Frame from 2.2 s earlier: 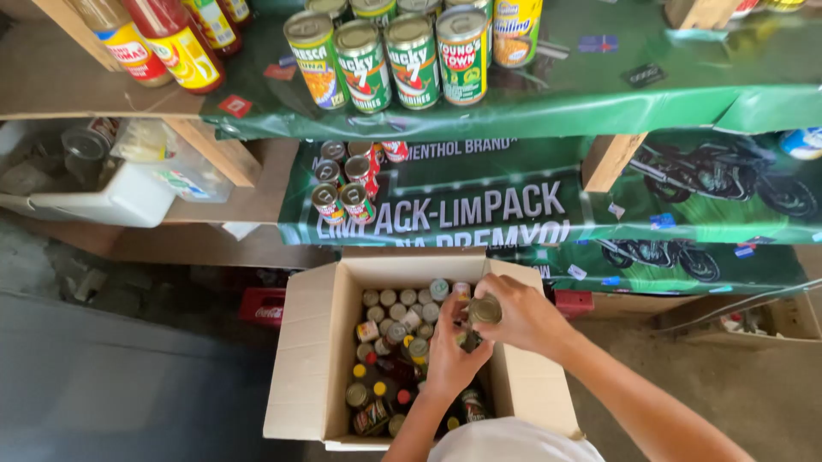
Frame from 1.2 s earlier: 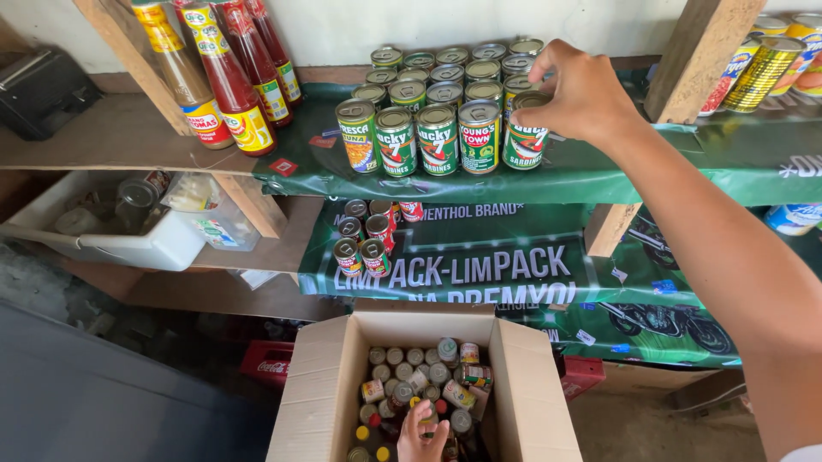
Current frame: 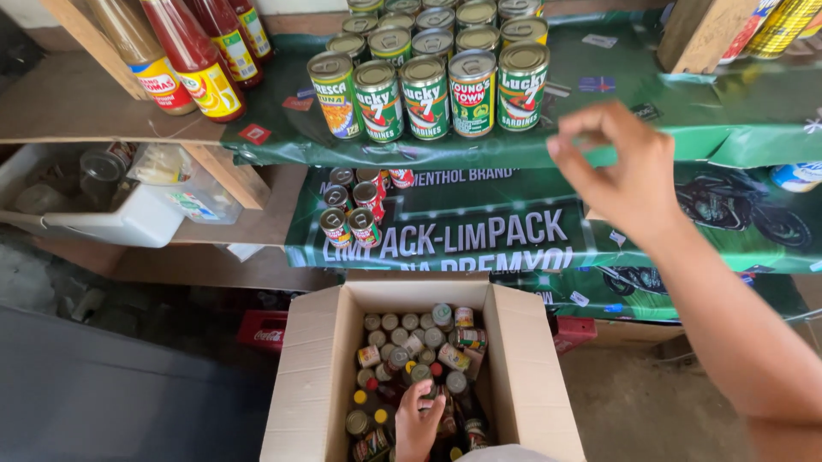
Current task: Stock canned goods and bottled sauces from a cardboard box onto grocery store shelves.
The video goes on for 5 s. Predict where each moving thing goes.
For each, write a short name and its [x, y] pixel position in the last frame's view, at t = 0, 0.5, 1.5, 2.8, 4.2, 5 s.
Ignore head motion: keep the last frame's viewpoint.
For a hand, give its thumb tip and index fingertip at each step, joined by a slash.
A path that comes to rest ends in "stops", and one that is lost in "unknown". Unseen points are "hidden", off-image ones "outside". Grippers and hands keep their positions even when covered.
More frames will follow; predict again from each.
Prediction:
green Lucky 7 sardine can: [475, 434] [475, 434] [478, 401] [480, 422] [473, 332] [587, 116]
left hand: [441, 396]/[428, 382] [452, 406]/[441, 391] [474, 412]/[468, 386] [479, 423]/[476, 401] [473, 339]/[465, 339] [427, 375]/[429, 374]
right hand: [555, 141]/[572, 128] [519, 357]/[521, 349] [590, 449]/[589, 449] outside [473, 341]/[468, 305] [581, 126]/[600, 75]

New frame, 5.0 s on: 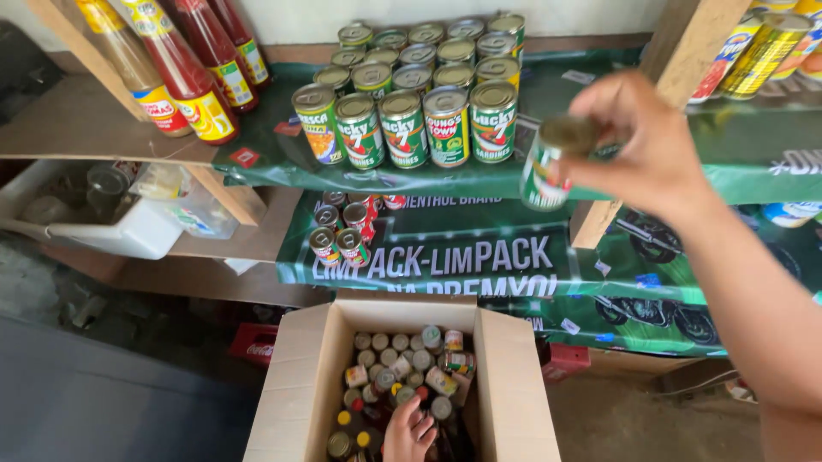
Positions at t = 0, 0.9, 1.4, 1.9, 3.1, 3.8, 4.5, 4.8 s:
green Lucky 7 sardine can: [555, 164] [549, 61] [547, 56] hidden hidden hidden hidden hidden
green and yellow Young's Town can: [351, 441] [351, 441] [351, 441] [351, 441] [351, 441] hidden hidden [355, 366]
right hand: [558, 168]/[579, 116] [546, 51]/outside [545, 50]/[566, 16] unknown

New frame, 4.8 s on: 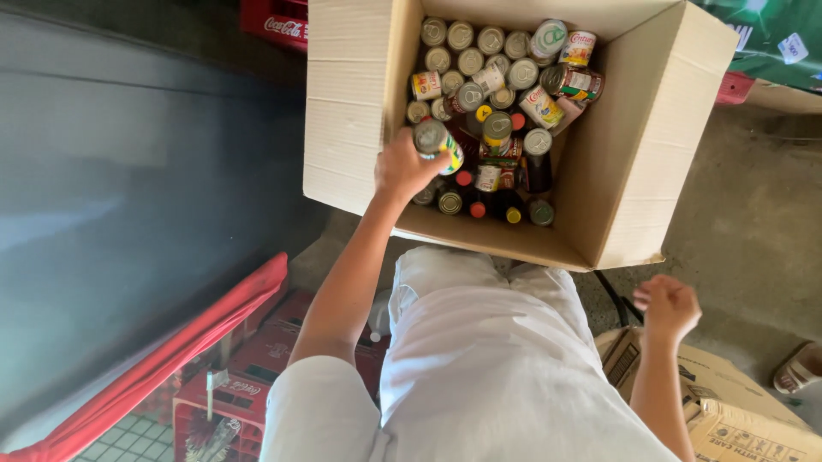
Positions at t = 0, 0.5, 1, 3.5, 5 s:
green and yellow Young's Town can: [438, 146] [541, 141] [671, 145] hidden hidden
left hand: [448, 160]/[420, 145] [510, 134]/[515, 147] [620, 129]/[640, 178] [465, 200]/[476, 198] [453, 122]/[457, 87]
right hand: [656, 285]/[653, 282] [704, 194]/[712, 184] [691, 194]/[788, 117] unknown

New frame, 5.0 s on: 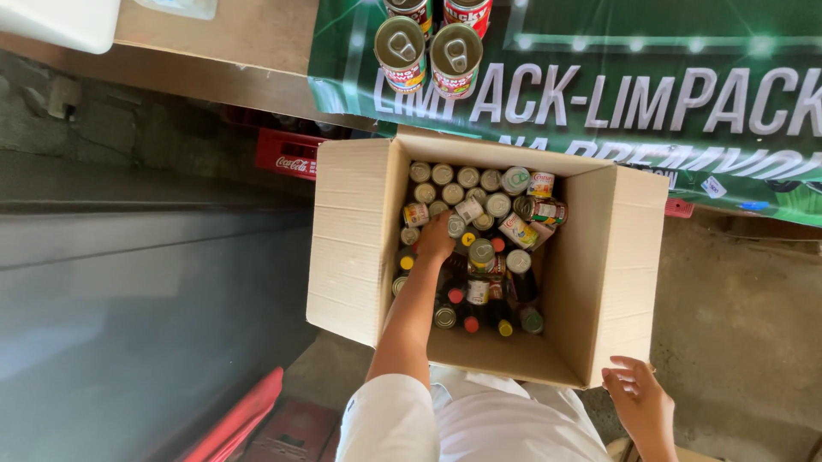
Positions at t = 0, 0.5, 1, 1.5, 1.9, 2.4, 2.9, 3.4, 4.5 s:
red Young's Town sardine can: [451, 227] [463, 215] [513, 294] [596, 357] outside outside [746, 237] [576, 58] outside
left hand: [448, 240]/[449, 210] [470, 227]/[454, 198] [523, 294]/[500, 253] [588, 338]/[560, 309] [722, 373]/[706, 334] [645, 369]/[625, 342] [523, 375]/[476, 364] [427, 338]/[398, 342] [422, 331]/[390, 324]
right hand: [607, 373]/[614, 360] [594, 335]/[601, 319] [521, 308]/[547, 263] [573, 351]/[604, 315] outside outside [757, 218]/outside [576, 28]/outside outside

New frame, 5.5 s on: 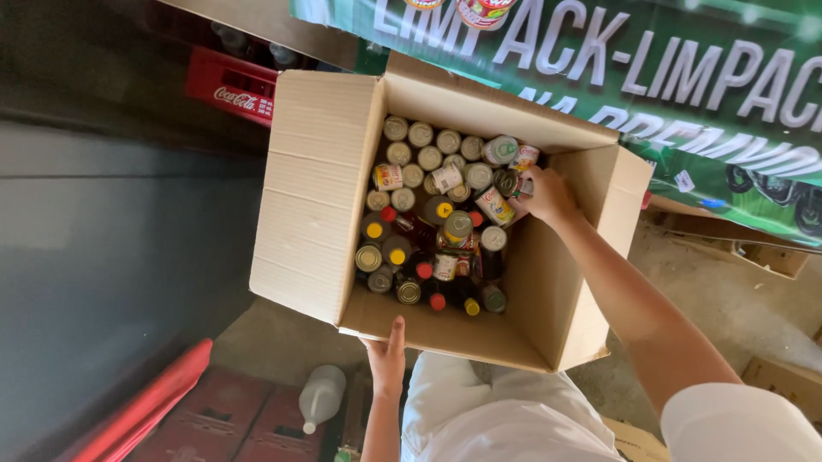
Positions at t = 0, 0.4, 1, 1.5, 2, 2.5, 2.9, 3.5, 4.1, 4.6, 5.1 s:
red Young's Town sardine can: [516, 184] [506, 183] [526, 192] [528, 288] [573, 389] [556, 403] [615, 301] outside outside hidden hidden
left hand: [399, 323]/[369, 313] [400, 327]/[367, 321] [376, 338]/[340, 333] [438, 325]/[426, 300] [503, 360]/[515, 336] [487, 364]/[500, 345] [438, 329]/[448, 304] [396, 305]/[398, 294] [394, 296]/[395, 287] [395, 283]/[393, 274] [434, 290]/[423, 280]
right hand: [520, 196]/[525, 176] [506, 203]/[512, 175] [516, 201]/[531, 173] [527, 290]/[540, 250] [577, 375]/[574, 320] [563, 380]/[550, 328] [595, 257]/[618, 200] outside outside [591, 246]/[602, 234] [588, 316]/[588, 309]

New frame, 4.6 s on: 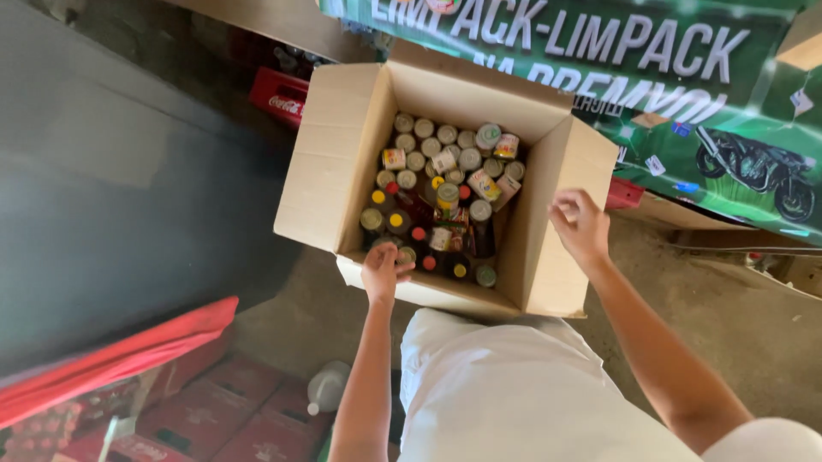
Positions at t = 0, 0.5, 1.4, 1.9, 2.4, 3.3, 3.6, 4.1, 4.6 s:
red Young's Town sardine can: [451, 214] [451, 214] [460, 223] [460, 231] [459, 240] [503, 243] [551, 266] [673, 248] [579, 267]
left hand: [392, 249]/[393, 246] [424, 254]/[416, 248] [471, 240]/[435, 218] [476, 242]/[428, 227] [469, 252]/[444, 232] [466, 239]/[520, 250] [505, 257]/[572, 269] [612, 270]/[640, 244] [535, 267]/[563, 250]
right hand: [549, 206]/[559, 196] [584, 310]/[584, 305] [598, 357]/[604, 355] [591, 394]/[597, 390] [584, 371]/[591, 365] [577, 267]/[576, 251] [580, 288]/[583, 249] [712, 232]/[701, 209] [622, 260]/[593, 217]

